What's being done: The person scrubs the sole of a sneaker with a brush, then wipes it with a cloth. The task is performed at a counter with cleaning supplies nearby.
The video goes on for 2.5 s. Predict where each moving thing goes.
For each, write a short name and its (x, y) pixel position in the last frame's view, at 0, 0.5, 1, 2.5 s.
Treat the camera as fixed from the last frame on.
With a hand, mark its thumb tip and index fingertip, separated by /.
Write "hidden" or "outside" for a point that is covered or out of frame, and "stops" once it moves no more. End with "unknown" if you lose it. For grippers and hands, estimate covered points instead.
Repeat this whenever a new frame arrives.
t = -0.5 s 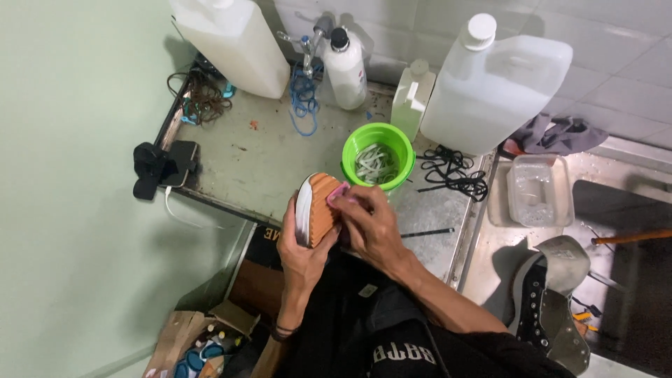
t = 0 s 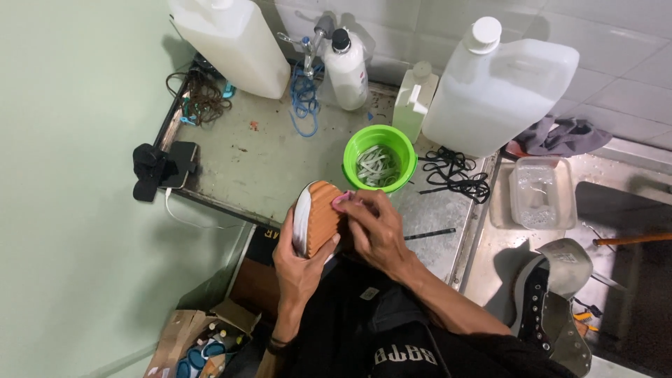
sneaker with orange ridged sole: (318, 218) (313, 226) (327, 224) (317, 234)
pink cloth: (344, 201) (370, 212) (358, 209) (372, 224)
left hand: (337, 239)/(295, 207) (329, 238)/(287, 202) (345, 245)/(313, 208) (330, 263)/(296, 212)
right hand: (351, 208)/(338, 206) (386, 199)/(383, 188) (337, 218)/(338, 211) (389, 209)/(390, 211)

